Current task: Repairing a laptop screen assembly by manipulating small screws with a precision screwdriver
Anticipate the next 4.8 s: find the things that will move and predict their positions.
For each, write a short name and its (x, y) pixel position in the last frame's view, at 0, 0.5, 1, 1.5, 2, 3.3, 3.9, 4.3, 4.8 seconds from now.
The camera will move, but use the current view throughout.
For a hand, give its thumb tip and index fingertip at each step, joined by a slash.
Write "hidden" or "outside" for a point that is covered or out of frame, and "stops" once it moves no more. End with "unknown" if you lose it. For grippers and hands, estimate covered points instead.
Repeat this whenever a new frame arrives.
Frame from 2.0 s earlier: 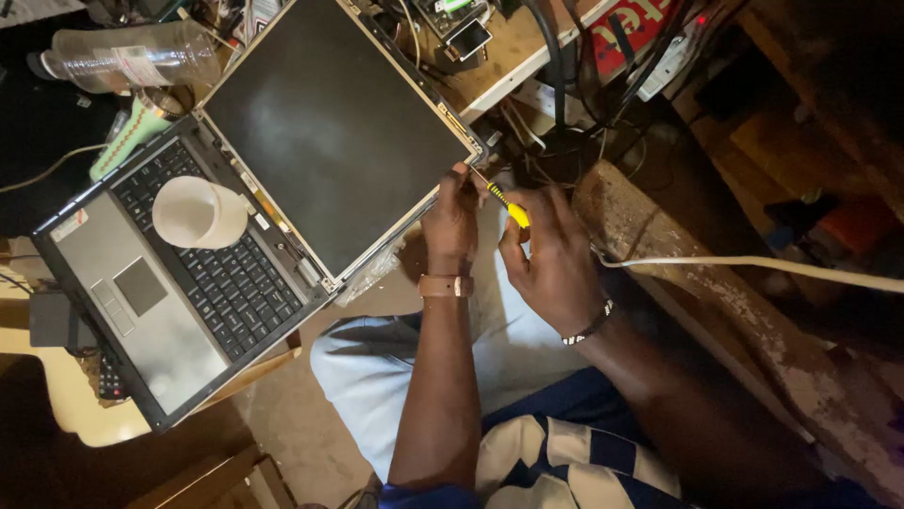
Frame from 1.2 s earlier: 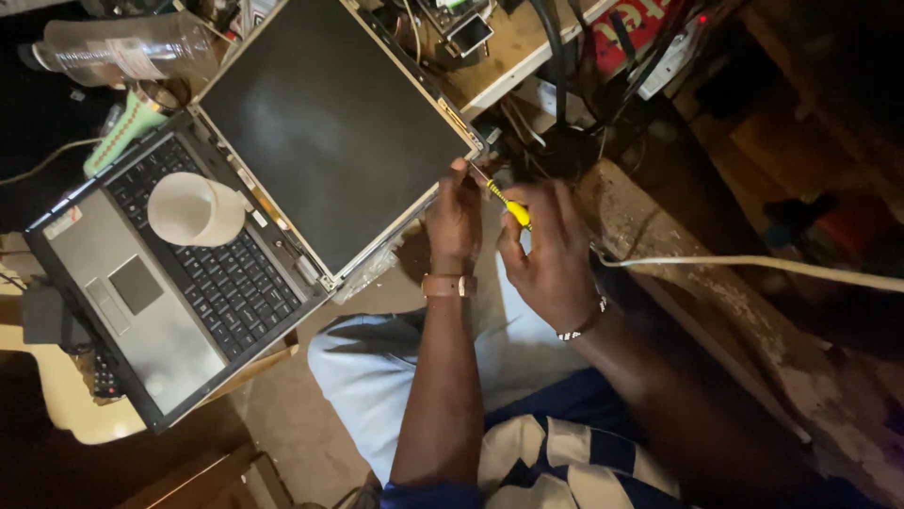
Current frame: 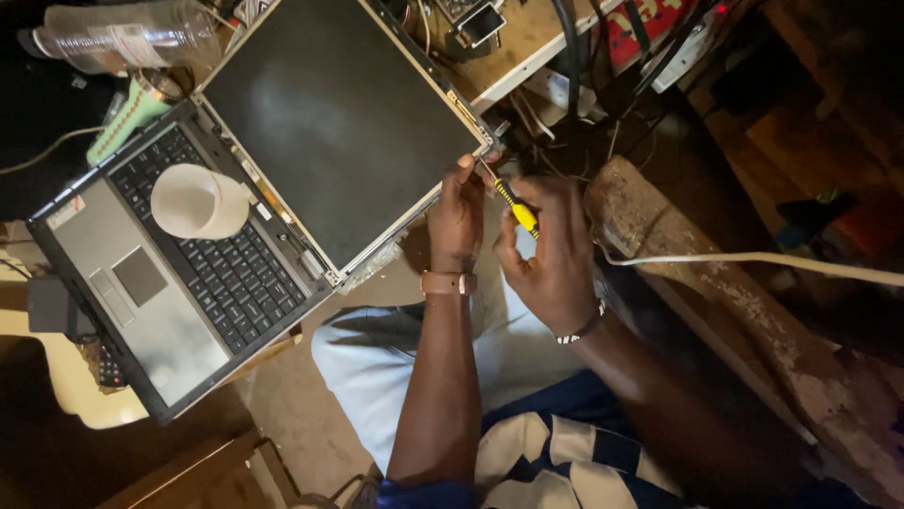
yellow and black precision screwdriver: (518, 211) (535, 196) (537, 198) (538, 198) (527, 204) (527, 197) (528, 195) (529, 194) (536, 195)
left hand: (459, 166)/(489, 159) (463, 172)/(492, 166) (479, 167)/(488, 152) (480, 170)/(487, 154) (452, 178)/(480, 175) (463, 165)/(488, 167) stops
right hand: (509, 206)/(515, 180) (524, 185)/(529, 168) (530, 195)/(528, 185) (535, 193)/(528, 183) (514, 205)/(524, 183) (519, 185)/(521, 178) (519, 184)/(526, 169) (519, 185)/(528, 172) (526, 178)/(541, 170)

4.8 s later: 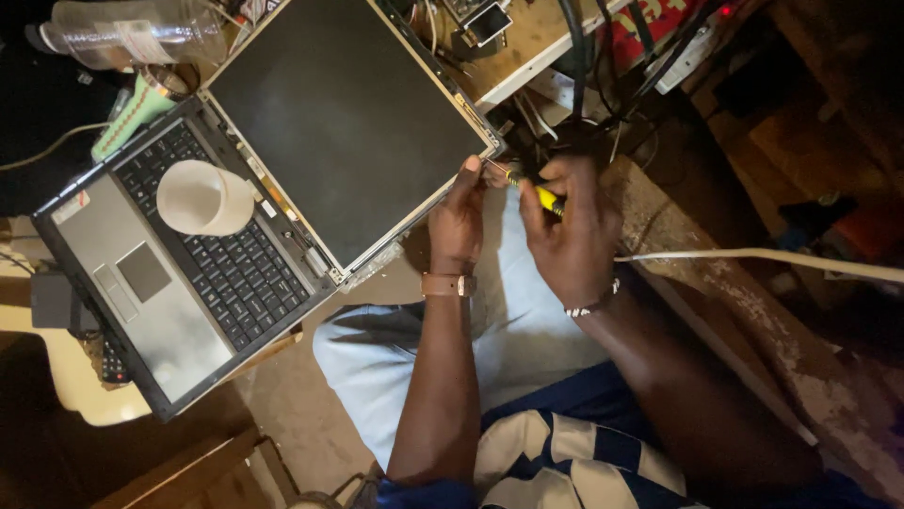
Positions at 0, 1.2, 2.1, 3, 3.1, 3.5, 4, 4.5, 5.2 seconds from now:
yellow and black precision screwdriver: (542, 197) (504, 288) (491, 275) (650, 410) (648, 483) outside outside (512, 507) (515, 497)
small white plastic cup: (205, 198) (205, 198) (219, 259) (475, 498) (479, 501) (475, 505) stops
left hand: (471, 164)/(495, 171) (352, 271)/(419, 295) (258, 255)/(108, 251) outside/(418, 436) outside/(421, 441) outside/(419, 441) outside/(423, 442) outside/(416, 431) outside/(418, 437)
right hand: (533, 179)/(547, 171) (490, 304)/(485, 288) (502, 295)/(471, 275) (734, 447)/(638, 377) outside/(629, 459) outside/(531, 508) outside outside/(503, 498) outside/(504, 484)

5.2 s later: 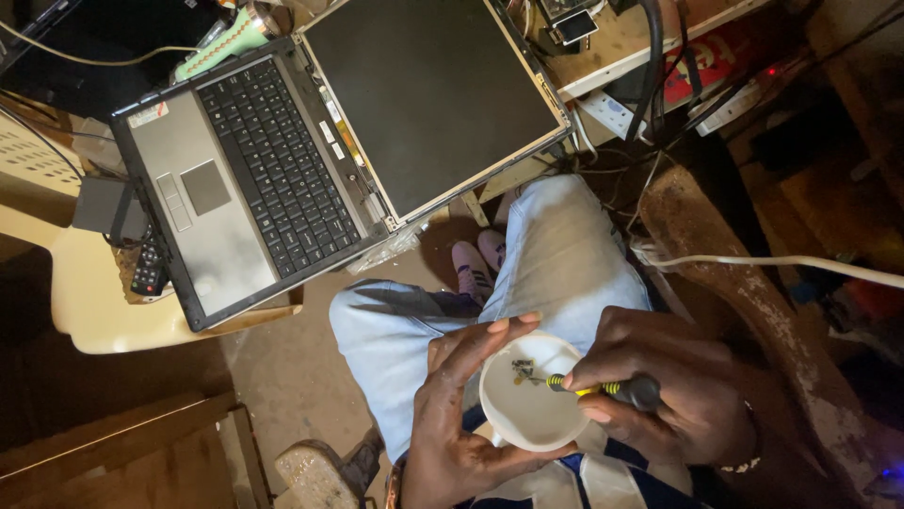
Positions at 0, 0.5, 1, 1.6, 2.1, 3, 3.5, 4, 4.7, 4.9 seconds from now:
yellow and black precision screwdriver: (585, 387) (608, 377) (622, 276) (676, 258) (672, 259) (623, 293) (627, 282) (562, 316) (552, 323) (549, 328)
small white plastic cup: (537, 392) (537, 389) (483, 335) (269, 161) (274, 160) stops
left hand: (573, 440)/(501, 324) (574, 442)/(502, 317) (525, 385)/(448, 269) (302, 163)/(223, 124) (328, 175)/(213, 115) (551, 345)/(586, 343) (526, 325)/(522, 331) (474, 298)/(476, 302) (450, 298)/(474, 317) (454, 304)/(478, 331)
right hand: (590, 407)/(570, 382) (629, 389)/(595, 370) (674, 255)/(636, 258) (755, 237)/(690, 240) (751, 232)/(685, 242) (644, 258)/(629, 278) (659, 273)/(645, 270) (584, 323)/(573, 310) (573, 328)/(561, 319) (569, 333)/(558, 326)

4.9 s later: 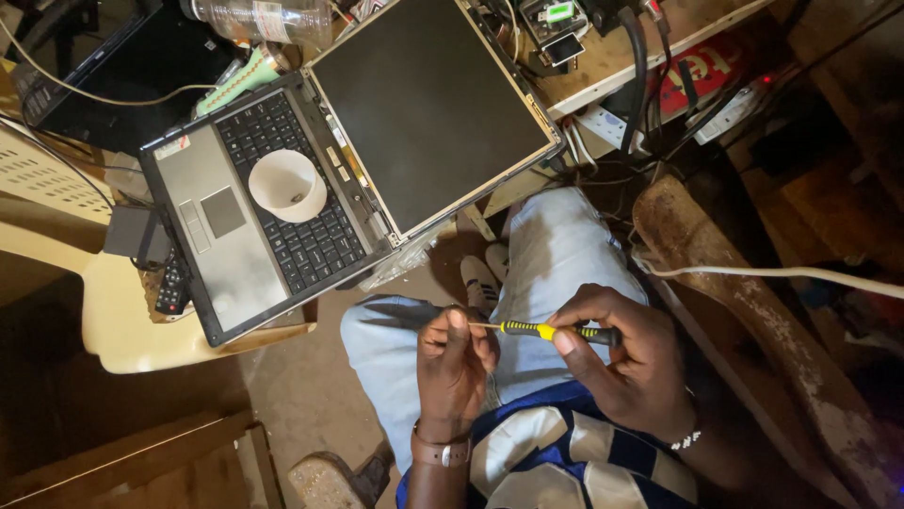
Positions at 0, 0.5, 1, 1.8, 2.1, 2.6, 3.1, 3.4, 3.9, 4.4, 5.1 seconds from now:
yellow and black precision screwdriver: (541, 331) (546, 334) (545, 332) (515, 251) (504, 241) (502, 236) (503, 235) (504, 234) (501, 232) stops
left hand: (456, 312)/(481, 338) (460, 318)/(479, 344) (464, 321)/(481, 349) (429, 213)/(440, 215) (438, 194)/(451, 197) (441, 197)/(452, 198) stops
right hand: (559, 335)/(551, 329) (562, 336)/(558, 331) (565, 330)/(560, 325) (526, 259)/(517, 234) (513, 252)/(504, 227) (507, 245)/(498, 219) (510, 243)/(501, 217) (515, 243)/(501, 219) (510, 237)/(497, 215) (502, 237)/(492, 215) (502, 235)/(492, 214)

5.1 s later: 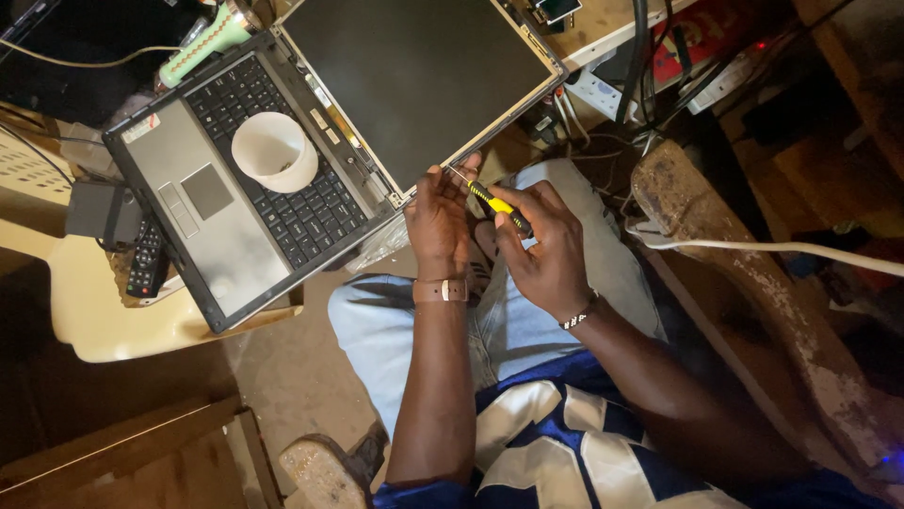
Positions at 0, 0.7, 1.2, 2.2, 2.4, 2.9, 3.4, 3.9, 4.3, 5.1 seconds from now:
yellow and black precision screwdriver: (496, 202) (493, 204) (490, 205) (481, 209) (477, 209) (487, 206) (488, 209) (487, 208) (484, 209) (469, 209)
right hand: (503, 209)/(492, 186) (500, 212)/(485, 189) (493, 214)/(484, 189) (487, 221)/(479, 193) (479, 221)/(474, 195) (494, 213)/(483, 195) (496, 215)/(483, 196) (493, 216)/(482, 195) (491, 217)/(481, 196) (479, 227)/(467, 203)

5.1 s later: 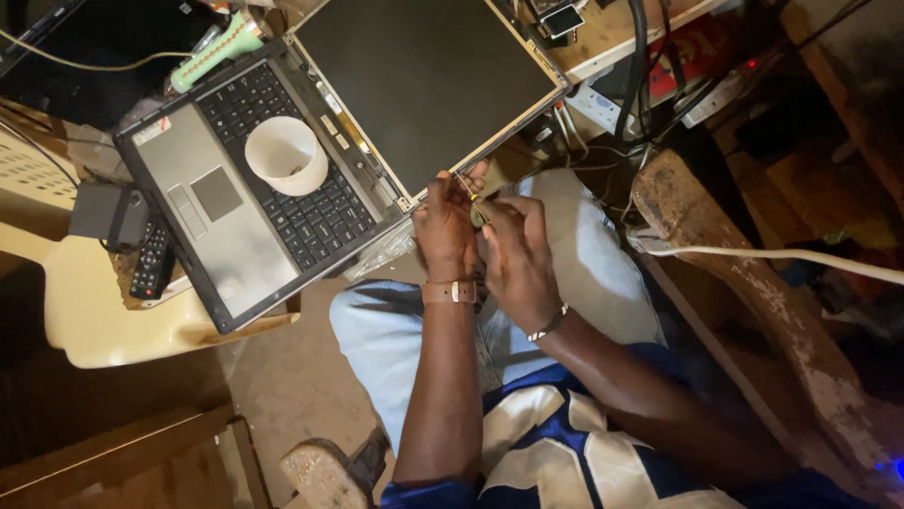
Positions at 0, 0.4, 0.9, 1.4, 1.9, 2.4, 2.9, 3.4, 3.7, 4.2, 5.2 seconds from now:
yellow and black precision screwdriver: (480, 209) (479, 200) (476, 209) (502, 213) (521, 223) (524, 226) (523, 227) (523, 222) (523, 222) (519, 222) (516, 214)
left hand: (453, 173)/(463, 178) (450, 173)/(457, 178) (451, 174)/(459, 181) (421, 182)/(477, 170) (454, 191)/(466, 174) (452, 189)/(467, 175) (452, 192)/(463, 179) (438, 185)/(465, 173) (433, 185)/(468, 175) (451, 185)/(468, 177) (446, 175)/(456, 177)
right hand: (489, 227)/(478, 203) (487, 221)/(478, 205) (483, 219)/(473, 202) (501, 215)/(490, 201) (528, 226)/(512, 212) (534, 219)/(514, 211) (527, 219)/(512, 210) (528, 217)/(511, 206) (528, 219)/(512, 207) (522, 225)/(508, 212) (520, 218)/(501, 195)

